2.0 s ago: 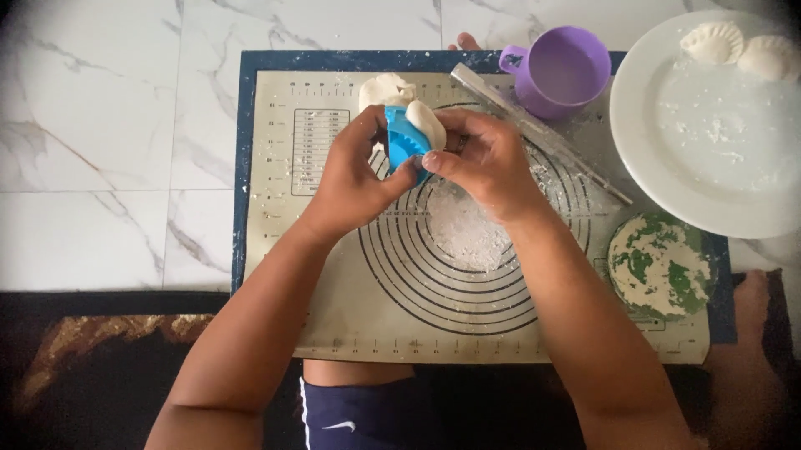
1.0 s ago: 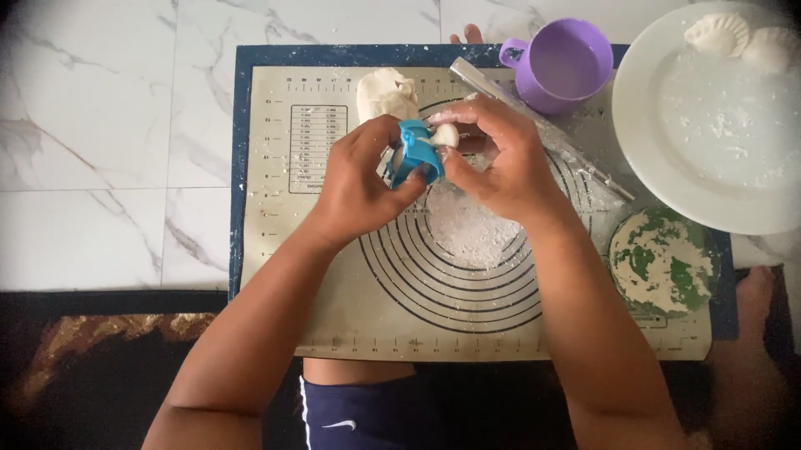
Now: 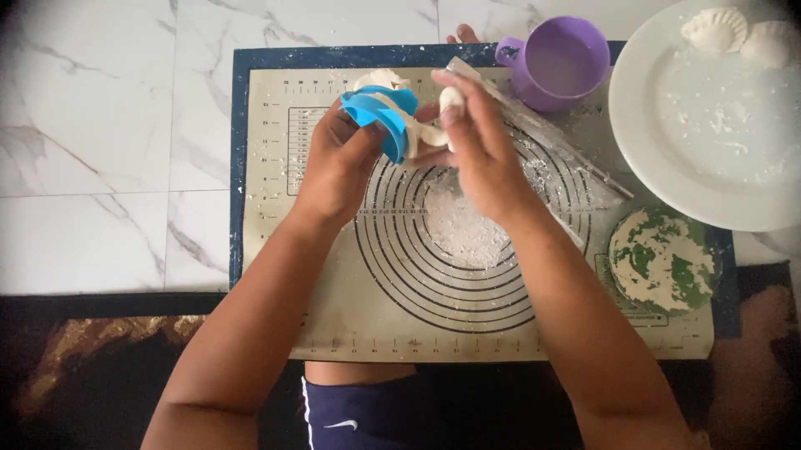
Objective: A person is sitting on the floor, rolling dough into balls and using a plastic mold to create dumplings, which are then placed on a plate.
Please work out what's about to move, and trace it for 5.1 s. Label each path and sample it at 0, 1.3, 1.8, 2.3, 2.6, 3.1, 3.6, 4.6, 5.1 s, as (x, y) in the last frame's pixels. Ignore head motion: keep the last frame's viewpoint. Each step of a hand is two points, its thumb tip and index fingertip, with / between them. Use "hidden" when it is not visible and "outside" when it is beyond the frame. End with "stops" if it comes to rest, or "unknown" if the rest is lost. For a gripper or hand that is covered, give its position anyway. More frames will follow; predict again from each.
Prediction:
blue plastic dumpling mold: (379, 117) (373, 112) (383, 138) (400, 161) (404, 160) (395, 151) (379, 135) (356, 112) (409, 116)
strip of excess dough: (441, 119) (431, 133) (445, 199) (445, 210) (445, 217) stops
left hand: (381, 129)/(383, 103) (367, 117)/(373, 100) (364, 146)/(392, 125) (408, 174)/(414, 147) (412, 172)/(412, 147) (398, 166)/(399, 137) (380, 135)/(386, 125) (344, 117)/(354, 110) (382, 127)/(391, 91)
right hand: (449, 110)/(433, 71) (427, 132)/(422, 117) (443, 172)/(438, 147) (397, 211)/(401, 124) (402, 209)/(400, 126) (414, 193)/(407, 127) (406, 167)/(403, 142) (434, 171)/(424, 168) (425, 148)/(430, 124)

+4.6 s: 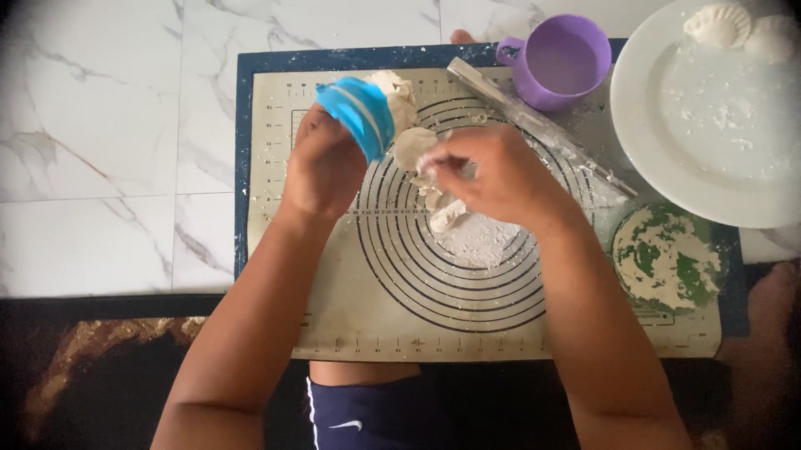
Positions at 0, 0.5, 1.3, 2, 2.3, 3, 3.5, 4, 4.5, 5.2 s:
blue plastic dumpling mold: (357, 114) (410, 116) (425, 104) (423, 111) (416, 100) (424, 95) (425, 93) (431, 104) (435, 108) (386, 75)
torn dumpling half: hidden hidden (439, 115) (442, 120) (437, 107) (445, 113) (443, 110) (451, 121) (453, 128) (454, 130)
crimped dumpling half: hidden hidden (403, 110) (398, 119) (400, 108) (412, 113) (412, 111) (420, 121) (423, 124) (375, 85)
left hand: (345, 119)/(355, 111) (382, 128)/(392, 92) (377, 127)/(387, 108) (371, 130)/(391, 118) (374, 128)/(385, 112) (388, 135)/(391, 111) (389, 133)/(390, 111) (397, 141)/(398, 119) (399, 139)/(403, 119) (351, 108)/(364, 91)
right hand: (436, 171)/(426, 169) (427, 148)/(431, 124) (468, 118)/(460, 96) (477, 116)/(460, 104) (469, 105)/(477, 56) (426, 136)/(444, 93) (427, 133)/(443, 94) (422, 150)/(448, 112) (426, 153)/(451, 114) (436, 132)/(453, 111)

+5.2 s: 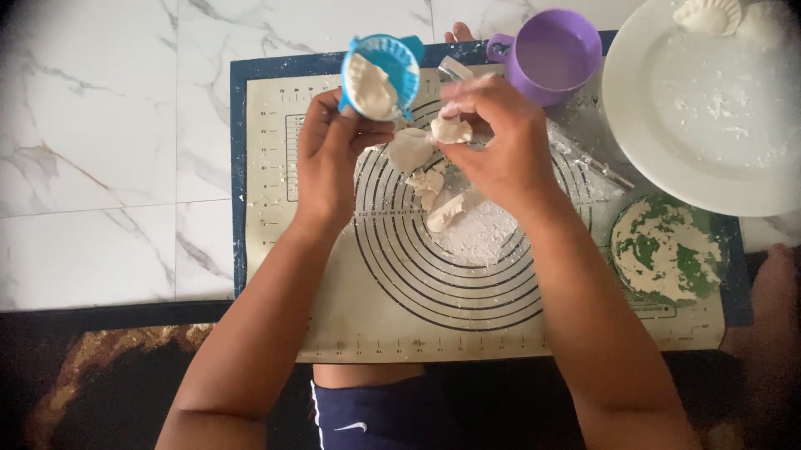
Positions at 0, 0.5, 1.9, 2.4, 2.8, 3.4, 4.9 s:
blue plastic dumpling mold: (382, 77) (389, 84) (421, 99) (412, 87) (382, 75) (360, 63) (407, 136)
torn dumpling half: (451, 130) hidden hidden (419, 191) stops
crimped dumpling half: (370, 87) (383, 103) (422, 137) (435, 135) (461, 126) (442, 203) (435, 211)
clear plastic utensil: (556, 218) (556, 218) (556, 218) hidden hidden hidden (450, 136)
left hand: (348, 112)/(360, 94) (360, 129)/(369, 107) (412, 161)/(412, 142) (401, 145)/(400, 126) (375, 129)/(371, 110) (356, 115)/(350, 94) (360, 126)/(394, 128)
right hand: (433, 132)/(449, 111) (419, 168)/(421, 144) (395, 151)/(423, 124) (413, 148)/(426, 111) (434, 140)/(444, 105) (449, 212)/(451, 167) (459, 155)/(465, 147)

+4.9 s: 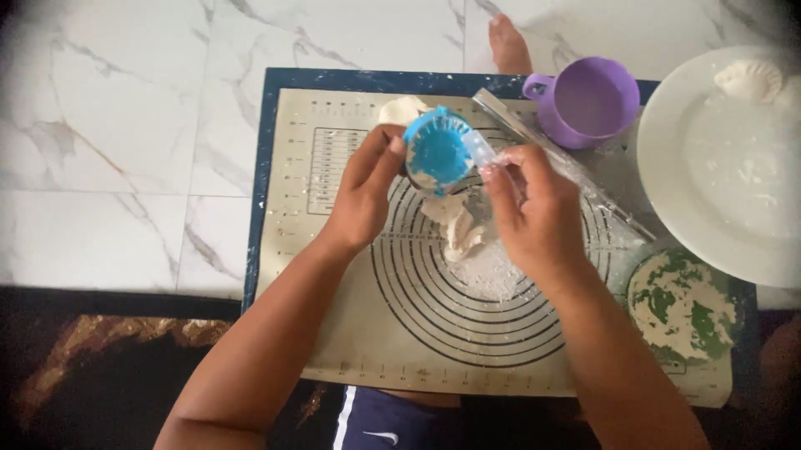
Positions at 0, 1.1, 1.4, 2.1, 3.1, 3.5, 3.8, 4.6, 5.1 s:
blue plastic dumpling mold: (438, 150) (457, 142) (458, 143) (453, 143) (445, 139) (447, 143) (463, 151) (469, 155) (471, 154)
clear plastic utensil: (482, 153) (462, 174) (461, 176) (458, 180) (487, 164) (478, 176) (492, 165) (493, 154) (501, 149)
left hand: (395, 139)/(425, 142) (429, 166)/(436, 132) (432, 168)/(438, 138) (422, 164)/(430, 141) (409, 148)/(420, 124) (413, 153)/(426, 132) (423, 159)/(441, 145) (440, 173)/(451, 163) (440, 174)/(451, 165)
right hand: (488, 170)/(493, 163) (466, 186)/(462, 183) (470, 191)/(459, 184) (477, 193)/(455, 179) (489, 170)/(488, 170) (480, 179)/(485, 185) (487, 168)/(486, 171) (485, 161)/(480, 159) (487, 157)/(488, 156)

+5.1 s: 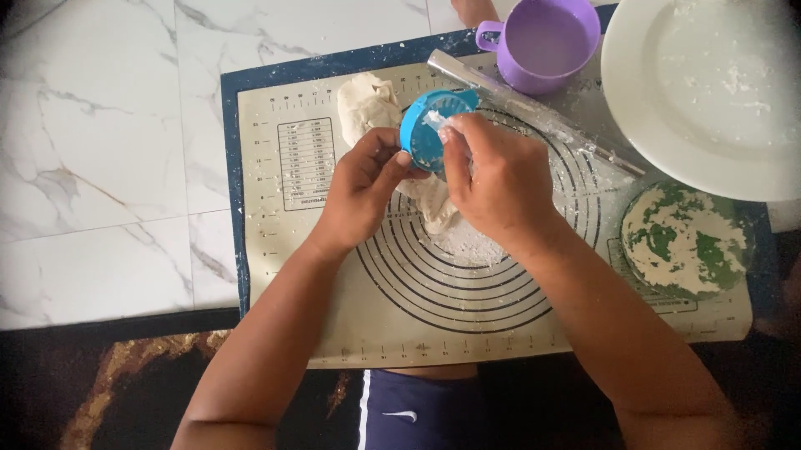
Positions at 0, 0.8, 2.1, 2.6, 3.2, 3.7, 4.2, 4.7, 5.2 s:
blue plastic dumpling mold: (436, 127) (439, 125) (422, 123) (430, 126) (428, 124) (423, 120) (421, 114) stops
clear plastic utensil: (438, 121) (446, 117) (430, 143) (419, 155) (428, 144) (420, 155) (433, 140) (427, 146) (425, 150)
left hand: (404, 155)/(417, 143) (412, 160)/(423, 148) (380, 139)/(401, 126) (394, 145)/(412, 133) (390, 144)/(408, 130) (391, 144)/(408, 131) (389, 143)/(405, 131) stops
right hand: (447, 129)/(450, 127) (453, 127)/(452, 141) (443, 149)/(446, 150) (432, 161)/(437, 163) (442, 151)/(451, 157) (436, 158)/(437, 166) (445, 147)/(456, 156) (441, 151)/(445, 161) (437, 160)/(443, 163)

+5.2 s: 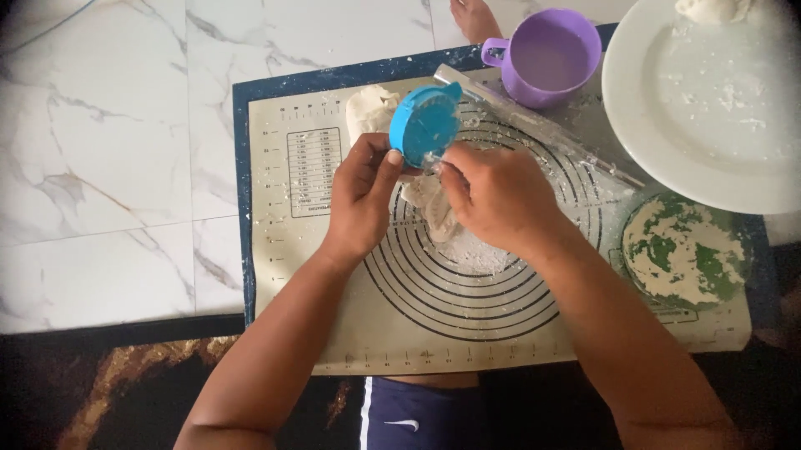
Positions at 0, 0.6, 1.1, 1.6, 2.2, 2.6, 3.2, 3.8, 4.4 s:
blue plastic dumpling mold: (424, 124) (422, 124) (423, 126) (422, 126) (425, 128) (422, 128) (429, 132) (421, 128) (416, 138)
clear plastic utensil: (432, 160) (440, 153) (446, 154) (441, 158) (445, 145) (433, 161) (442, 142) (445, 140) (423, 177)
right hand: (443, 170)/(449, 173) (452, 163)/(459, 171) (460, 162)/(470, 169) (454, 167)/(464, 172) (458, 154)/(463, 159) (448, 164)/(450, 177) (452, 148)/(457, 156) (454, 149)/(460, 153) (438, 174)/(436, 177)

